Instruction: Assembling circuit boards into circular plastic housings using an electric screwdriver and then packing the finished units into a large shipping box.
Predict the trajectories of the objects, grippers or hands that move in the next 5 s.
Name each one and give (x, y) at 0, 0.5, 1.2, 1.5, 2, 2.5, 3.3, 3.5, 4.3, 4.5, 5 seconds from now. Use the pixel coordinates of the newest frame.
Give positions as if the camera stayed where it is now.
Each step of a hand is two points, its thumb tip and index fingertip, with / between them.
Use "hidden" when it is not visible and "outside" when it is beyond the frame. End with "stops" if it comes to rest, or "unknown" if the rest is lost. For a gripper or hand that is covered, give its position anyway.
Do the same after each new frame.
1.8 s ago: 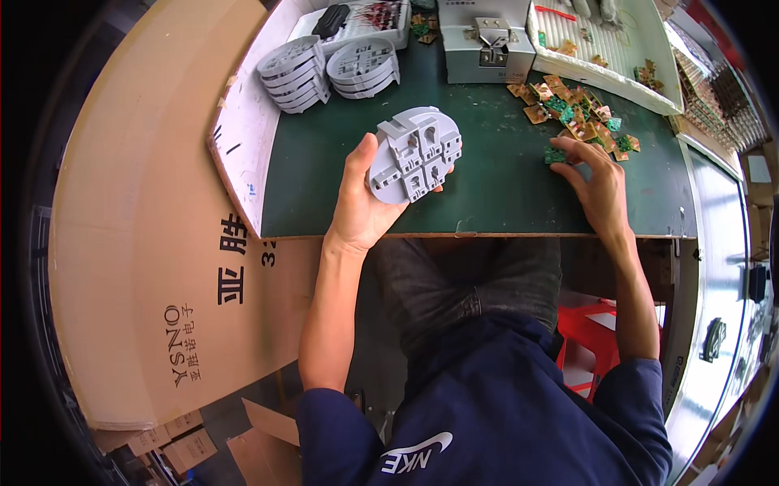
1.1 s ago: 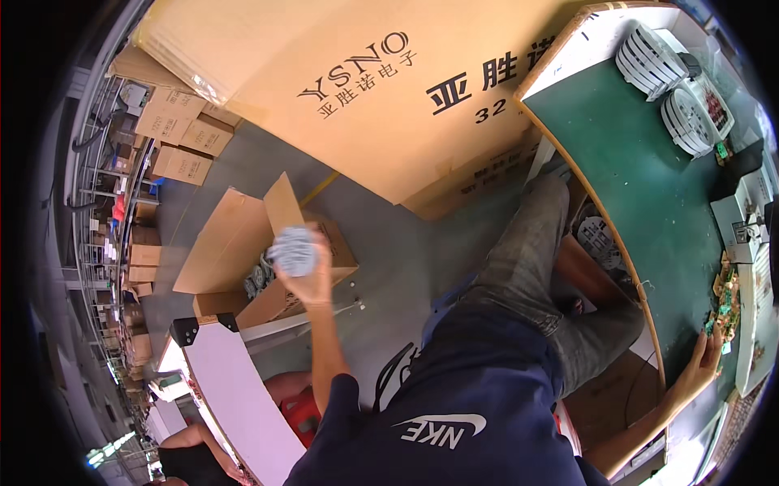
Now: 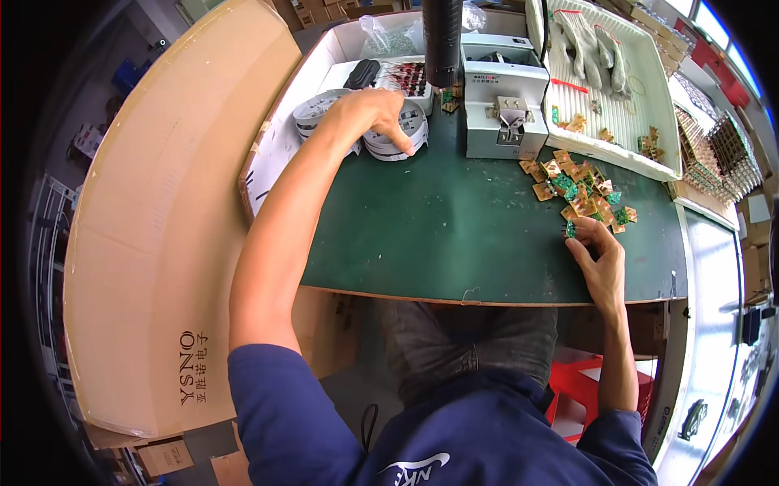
round gray plastic housing: (397, 122) (366, 142) (404, 226) (462, 223) (484, 226) stops
small green and tan circuit board: (570, 230) (574, 230) (571, 230) (567, 216) (522, 226) (521, 212) (471, 201) stops
black electric screwdriver: (443, 36) (443, 36) (443, 36) (443, 36) (443, 36) (443, 36) (443, 36) (443, 36) (443, 36) (443, 36) (522, 78)
left hand: (407, 156)/(389, 109) (372, 155)/(362, 115) (341, 213)/(421, 188) (474, 248)/(461, 196) (504, 238)/(503, 217) (497, 253)/(476, 206) (495, 259)/(460, 197) (495, 257)/(463, 203) (493, 259)/(461, 202) (496, 259)/(461, 202) (498, 264)/(459, 203)
right hand: (571, 243)/(574, 221) (571, 244)/(576, 220) (571, 241)/(574, 214) (565, 234)/(568, 205) (522, 243)/(515, 214) (520, 229)/(514, 203) (483, 208)/(471, 187) (488, 212)/(476, 194) (499, 211)/(482, 196) (500, 143)/(502, 113) (502, 3)/(500, 9)

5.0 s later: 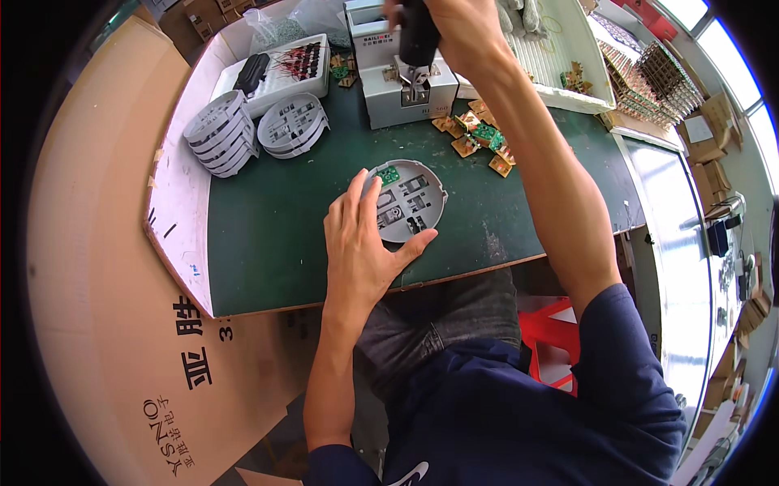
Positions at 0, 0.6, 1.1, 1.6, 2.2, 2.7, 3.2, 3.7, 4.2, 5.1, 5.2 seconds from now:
round gray plastic housing: (404, 200) (405, 200) (406, 200) (406, 199) (402, 201) (405, 206) (577, 156) (631, 233) (675, 342) stops
round gray plastic housing: (291, 120) (291, 120) (291, 120) (291, 120) (291, 120) (298, 123) (299, 129) (397, 199) (360, 215) (396, 205) (413, 201)
small green and tan circuit board: hidden hidden hidden hidden hidden hidden hidden hidden (495, 164) (463, 162) (463, 175)
black electric screwdriver: (419, 27) (418, 41) (403, 72) (392, 83) (365, 83) (397, 32) (308, 6) stops
right hand: outside outside (351, 47)/(367, 46) (340, 64)/(359, 62) (313, 78)/(335, 67) (353, 92)/(354, 47) (570, 163)/(574, 126) (666, 218)/(675, 197) (502, 175)/(509, 159) (474, 175)/(463, 163) (482, 174)/(459, 161)

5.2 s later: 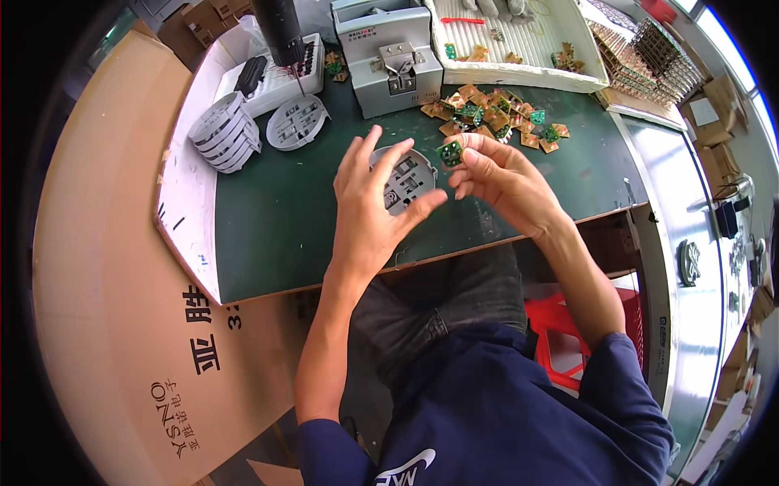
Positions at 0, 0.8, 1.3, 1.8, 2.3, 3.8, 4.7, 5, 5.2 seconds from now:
small green and tan circuit board: (450, 154) (417, 202) (433, 180) (443, 178) (403, 154) (386, 160) stops
black electric screwdriver: (279, 29) (279, 29) (279, 29) (279, 29) (279, 29) (279, 29) (400, 24) (386, 65) (373, 66)
left hand: (438, 195)/(407, 148) (410, 193)/(410, 190) (411, 191)/(418, 185) (418, 187)/(416, 171) (428, 219)/(360, 152) (423, 216)/(371, 164) unknown
right hand: (470, 152)/(448, 142) (432, 215)/(402, 179) (443, 200)/(423, 163) (447, 195)/(427, 166) (414, 161)/(405, 138) (394, 124)/(384, 108) outside (334, 4)/outside (320, 44)/(315, 13)

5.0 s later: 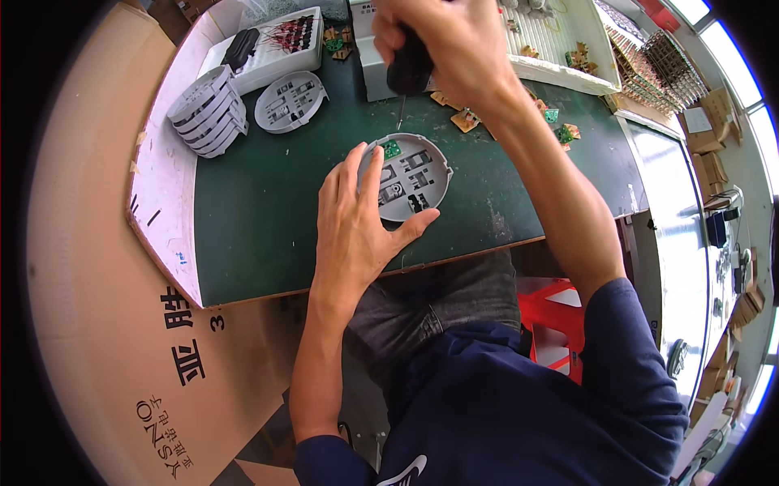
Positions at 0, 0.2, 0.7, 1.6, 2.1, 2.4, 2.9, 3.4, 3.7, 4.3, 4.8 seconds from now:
round gray plastic housing: (407, 177) (408, 176) (408, 176) (400, 179) (470, 166) (683, 190) (707, 336) stops
round gray plastic housing: (290, 102) (290, 102) (290, 102) (291, 99) (305, 102) (319, 165) (333, 174) (325, 188) (321, 192) (291, 451) hidden
small green and tan circuit board: (391, 149) (391, 149) (391, 149) (391, 149) (456, 137) hidden hidden hidden hidden hidden hidden
small green and tan circuit board: hidden hidden hidden hidden hidden hidden hidden (495, 132) (521, 134) hidden hidden
black electric screwdriver: (414, 43) (400, 41) (391, 52) outside outside stops
left hand: (434, 212)/(373, 152) (435, 211)/(376, 150) (434, 213)/(376, 150) (325, 107)/(282, 85) (324, 114)/(290, 92) (289, 158)/(316, 127) (262, 150)/(355, 126) (255, 167)/(341, 139) (255, 173)/(331, 146) (278, 473)/(270, 435) (258, 484)/(248, 440)
right hand: outside (345, 5)/outside (334, 31)/(346, 20) (313, 24)/outside (464, 163)/(458, 108) (679, 202)/(680, 174) (538, 142)/(527, 118) (505, 138)/(504, 129) (525, 127)/(517, 119) (524, 126)/(524, 123) (521, 133)/(510, 127)

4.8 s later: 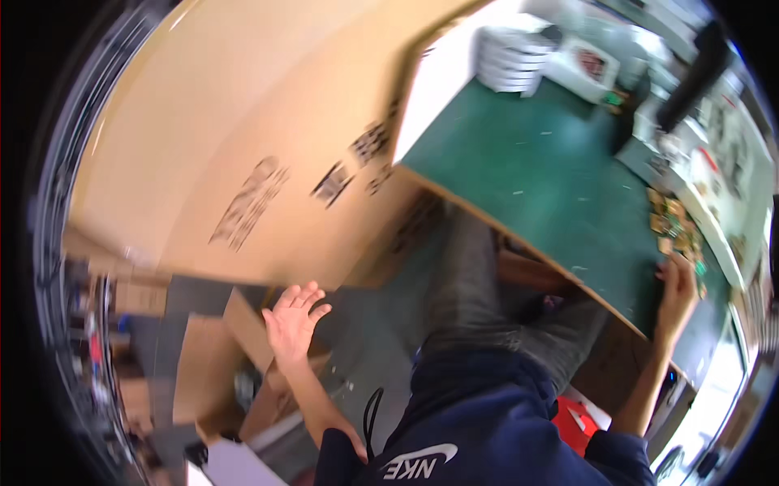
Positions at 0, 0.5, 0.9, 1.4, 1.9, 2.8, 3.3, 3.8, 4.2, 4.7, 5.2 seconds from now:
round gray plastic housing: (517, 40) (513, 37) (536, 6) (574, 152) (606, 211) (613, 210) (613, 210) (613, 210) (613, 210) (609, 213) (606, 215)
small green and tan circuit board: hidden (688, 271) (681, 267) (673, 261) (678, 258) (662, 249) (666, 260) (659, 256) (655, 247) (626, 188) (618, 189)
left hand: (261, 316)/(296, 281) (546, 60)/(502, 34) (543, 14)/(516, 5) (527, 98)/(588, 132) (598, 241)/(605, 188) (631, 254)/(644, 229) (635, 261)/(636, 252) (629, 258)/(631, 248) (628, 257)/(631, 239) (612, 254)/(604, 167) (608, 250)/(605, 180)
right hand: (678, 265)/(675, 256) (681, 269)/(677, 270) (671, 272)/(676, 267) (661, 268)/(672, 247) (658, 264)/(669, 241) (652, 261)/(651, 230) (643, 271)/(648, 240) (638, 269)/(644, 240) (631, 259)/(642, 233) (617, 199)/(615, 173) (611, 198)/(610, 176)

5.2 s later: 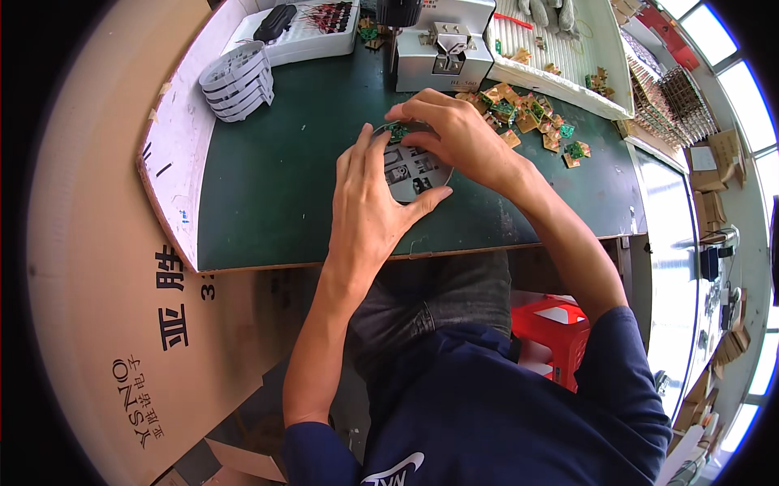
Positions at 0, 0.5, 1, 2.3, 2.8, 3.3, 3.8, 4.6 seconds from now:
round gray plastic housing: (411, 162) (412, 160) (415, 163) (418, 163) (417, 161) (420, 170) (442, 168) (677, 271)
round gray plastic housing: (231, 67) (231, 67) (231, 67) (231, 67) (231, 67) (231, 67) (232, 68) (351, 156)
small green and tan circuit board: (398, 132) (409, 133) (409, 133) (409, 133) (409, 133) (409, 133) (448, 135) hidden
black electric screwdriver: (398, 12) (398, 12) outside (433, 34) (419, 38) (441, 4) outside outside
left hand: (439, 192)/(385, 130) (440, 194)/(382, 140) (438, 199)/(386, 138) (437, 198)/(391, 136) (437, 197)/(392, 136) (349, 114)/(291, 64) (252, 68)/(218, 63) (378, 197)/(328, 120)
right hand: (408, 139)/(392, 119) (426, 111)/(417, 97) outside (390, 12)/(408, 12) (368, 21)/(391, 17) (395, 23)/outside (429, 165)/(442, 104) (604, 183)/(604, 154)

